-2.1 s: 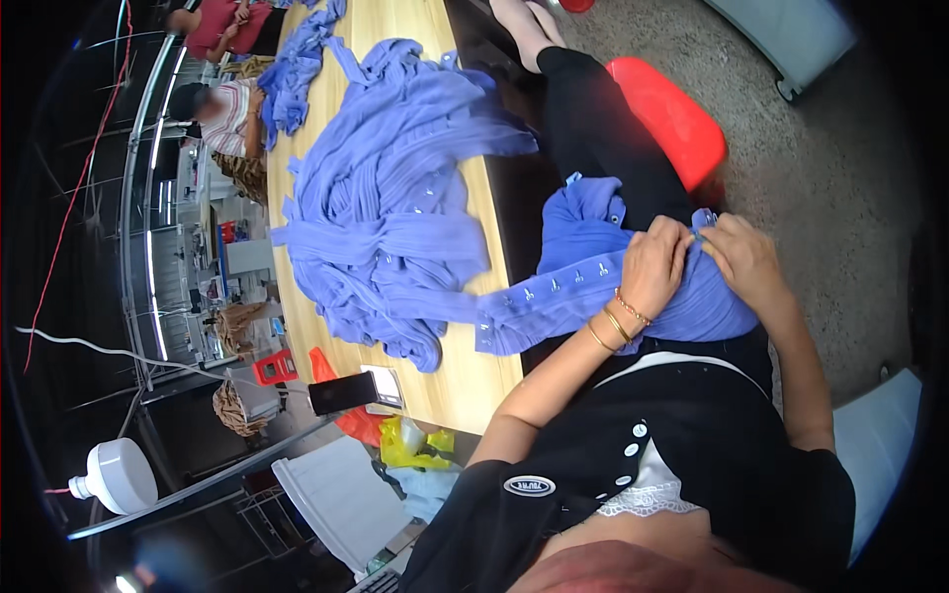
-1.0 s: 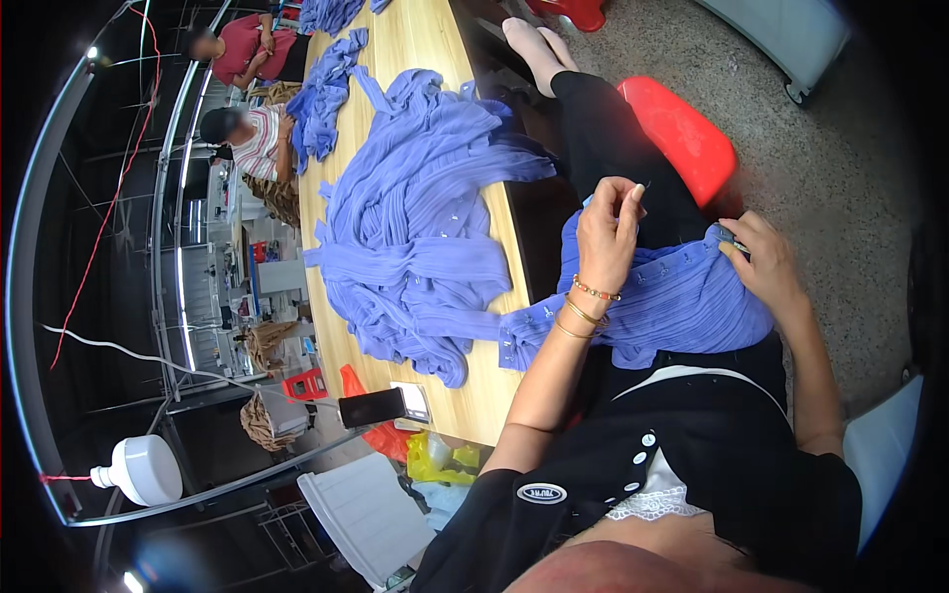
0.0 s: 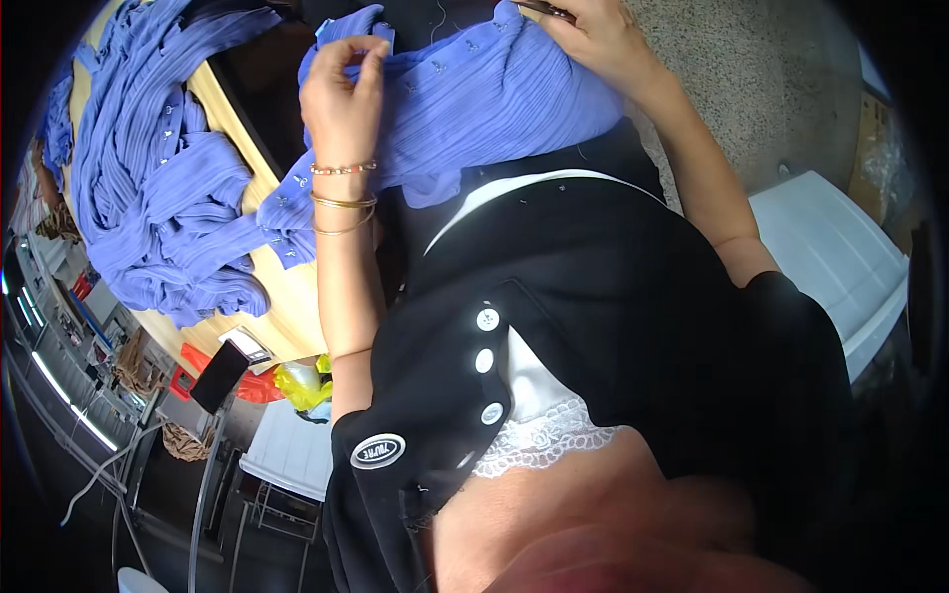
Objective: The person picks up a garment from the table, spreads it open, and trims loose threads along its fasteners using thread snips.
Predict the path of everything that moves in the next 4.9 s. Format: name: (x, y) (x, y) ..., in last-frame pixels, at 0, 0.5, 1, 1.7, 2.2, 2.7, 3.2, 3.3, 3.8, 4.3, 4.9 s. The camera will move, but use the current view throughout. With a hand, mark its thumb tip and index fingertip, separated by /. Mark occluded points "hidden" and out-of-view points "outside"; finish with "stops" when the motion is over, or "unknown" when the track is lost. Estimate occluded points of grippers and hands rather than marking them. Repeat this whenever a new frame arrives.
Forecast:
blue ribbed garment with hooks: (433, 116) (457, 121) (452, 119) (462, 118) (459, 122) (465, 121) (467, 119) (466, 116) (465, 119) (466, 120) (461, 109)
black thread snips: (544, 9) (534, 18) (521, 21) (523, 36) (520, 42) (525, 38) (524, 36) (527, 31) (496, 41) (489, 42) outside
left hand: (385, 45)/(379, 46) (468, 64)/(456, 48) (461, 64)/(455, 62) (464, 60)/(462, 44) (456, 62)/(446, 60) (470, 52)/(458, 45) (458, 51)/(449, 50) (454, 51)/(444, 49) (451, 48)/(442, 44) (450, 45)/(441, 45) (456, 41)/(463, 21)
right hand: (525, 9)/outside (523, 22)/(508, 4) (507, 26)/(499, 8) (510, 50)/(500, 14) (514, 57)/(501, 26) (519, 53)/(506, 22) (517, 51)/(506, 18) (519, 47)/(511, 15) (496, 51)/(490, 29) (489, 51)/(480, 35) outside

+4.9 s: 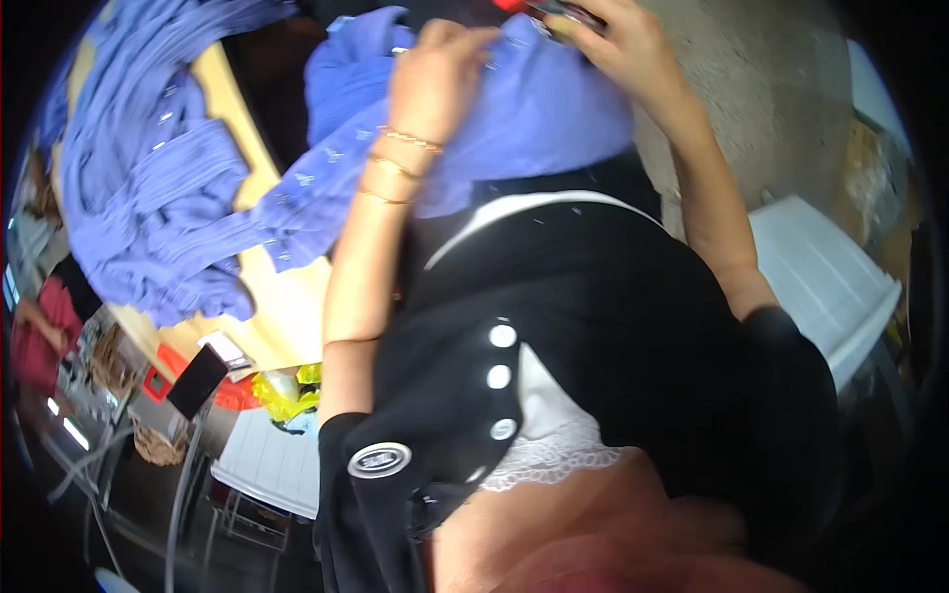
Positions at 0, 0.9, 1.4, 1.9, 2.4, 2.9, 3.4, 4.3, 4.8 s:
blue ribbed garment with hooks: (482, 126) (493, 117) (471, 131) (485, 133) (479, 140) (478, 139) (472, 140) (445, 149) (450, 148)
black thread snips: (564, 12) (593, 2) (578, 25) (552, 44) (523, 79) (527, 89) (493, 81) (477, 86) (491, 79)
left hand: (484, 58)/(494, 39) (423, 20)/(407, 35) (371, 74)/(359, 71) (465, 100)/(455, 88) (461, 102)/(455, 93) (457, 96)/(446, 89) (451, 92)/(442, 89) (389, 88)/(389, 79) (421, 111)/(419, 97)
right hand: (564, 26)/outside (585, 10)/outside (547, 29)/(543, 5) (520, 56)/(510, 29) (511, 95)/(501, 65) (510, 108)/(504, 76) (493, 91)/(484, 65) (471, 97)/(460, 70) (481, 92)/(473, 65)

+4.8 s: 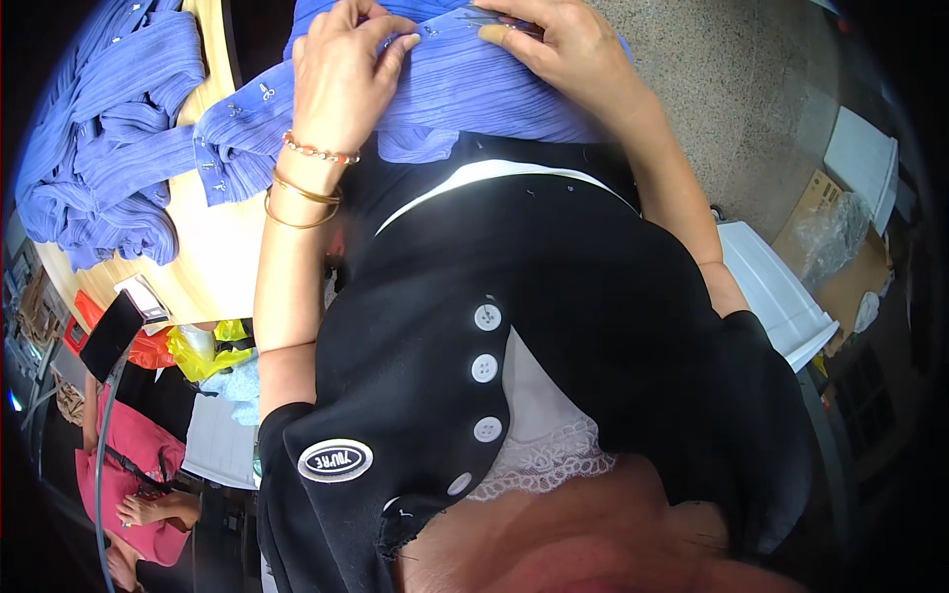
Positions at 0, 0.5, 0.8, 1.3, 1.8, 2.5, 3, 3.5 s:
blue ribbed garment with hooks: (433, 86) (432, 87) (430, 89) (442, 88) (434, 88) (411, 94) (425, 99) (425, 98)
black thread snips: (504, 22) (499, 32) (491, 44) (496, 59) (493, 51) (477, 103) stops
left hand: (409, 40)/(411, 25) (409, 43)/(404, 32) (410, 48)/(406, 31) (411, 55)/(404, 45) (391, 32)/(381, 15) (365, 62)/(368, 41) (414, 74)/(402, 54) (409, 74)/(400, 57)
right hand: (490, 33)/(487, 3) (484, 43)/(478, 13) (481, 55)/(474, 26) (487, 75)/(478, 46) (475, 67)/(466, 32) (469, 114)/(447, 90) stops

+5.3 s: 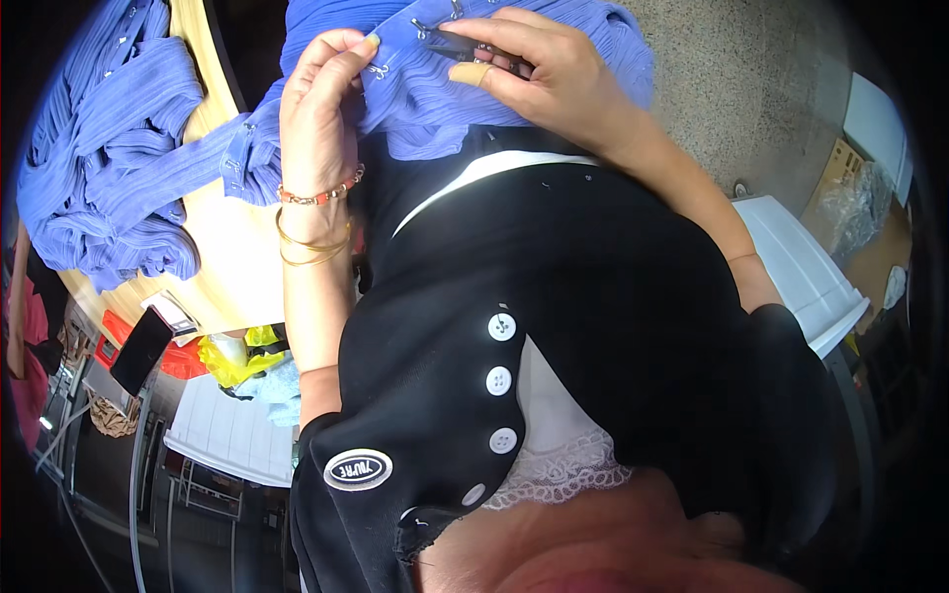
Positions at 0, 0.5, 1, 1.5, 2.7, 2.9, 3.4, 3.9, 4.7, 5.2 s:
black thread snips: (474, 52) (473, 51) (475, 43) (474, 43) (468, 23) (467, 16) (476, 12) (480, 10) (483, 11) (481, 21)
left hand: (363, 43)/(370, 40) (359, 39)/(361, 33) (365, 38)/(364, 34) (365, 39)/(368, 33) (379, 94)/(359, 42) (390, 85)/(369, 49) (381, 66)/(370, 49) (375, 59)/(365, 51) (376, 71)/(384, 50) (370, 57)/(382, 34)
right hand: (458, 79)/(449, 33) (457, 78)/(442, 26) (458, 71)/(450, 19) (462, 67)/(452, 20) (426, 64)/(403, 31) (420, 49)/(405, 40) (429, 38)/(416, 36) (433, 35)/(424, 34) (434, 37)/(424, 31) (452, 48)/outside

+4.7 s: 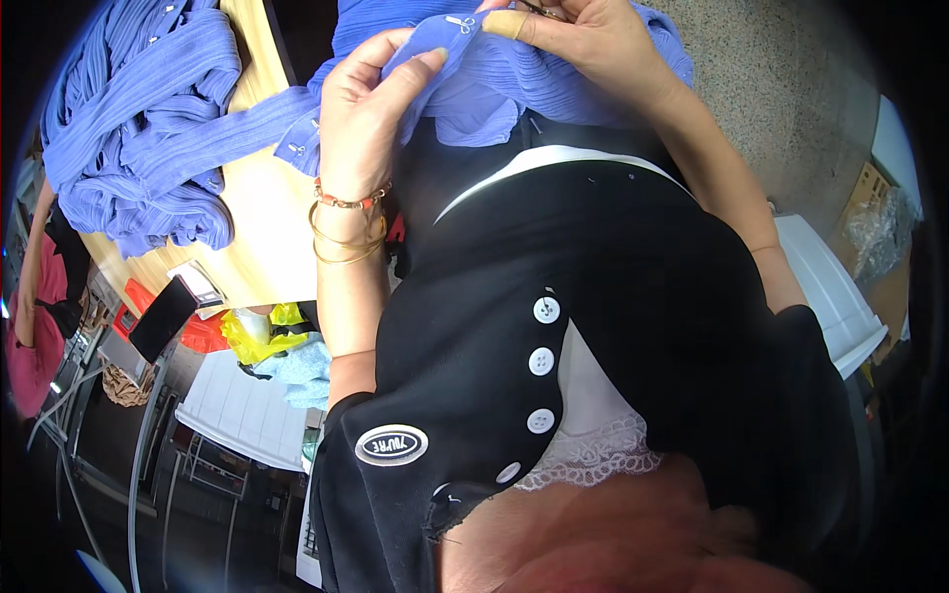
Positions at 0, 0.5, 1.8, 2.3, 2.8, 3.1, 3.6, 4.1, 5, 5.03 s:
black thread snips: (537, 7) (537, 16) hidden (528, 24) (521, 24) (542, 14) outside outside outside outside
left hand: (432, 55)/(440, 36) (429, 40)/(440, 20) (461, 38)/(456, 11) unknown
right hand: (490, 27)/(479, 22) (509, 39)/outside unknown

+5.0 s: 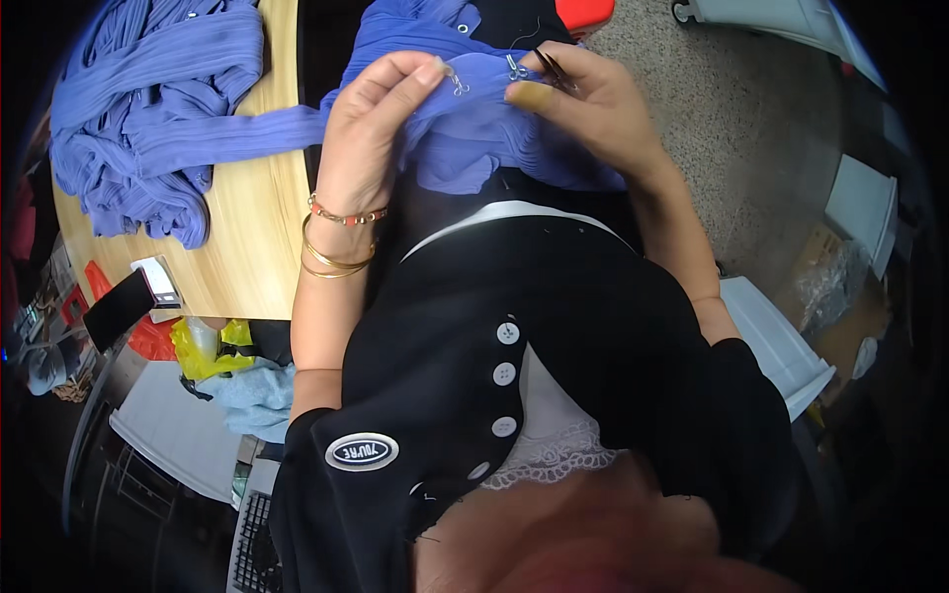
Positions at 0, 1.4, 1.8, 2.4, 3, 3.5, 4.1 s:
blue ribbed garment with hooks: (472, 125) (463, 78) (469, 98) (474, 90) (468, 86) (466, 97) (478, 126)
black thread snips: (555, 70) (500, 44) (505, 54) (498, 47) (500, 46) (533, 35) (578, 54)
left hand: (426, 70)/(442, 64) (478, 110)/(472, 102) (456, 106)/(444, 85) (453, 87)/(437, 72) (457, 93)/(442, 77) (448, 83)/(437, 78) (445, 70)/(463, 58)
right hand: (508, 96)/(506, 84) (486, 63)/(488, 60) (482, 68)/(481, 64) (481, 69)/(480, 65) (482, 68)/(481, 64) (501, 55)/(495, 47) (517, 66)/(512, 36)

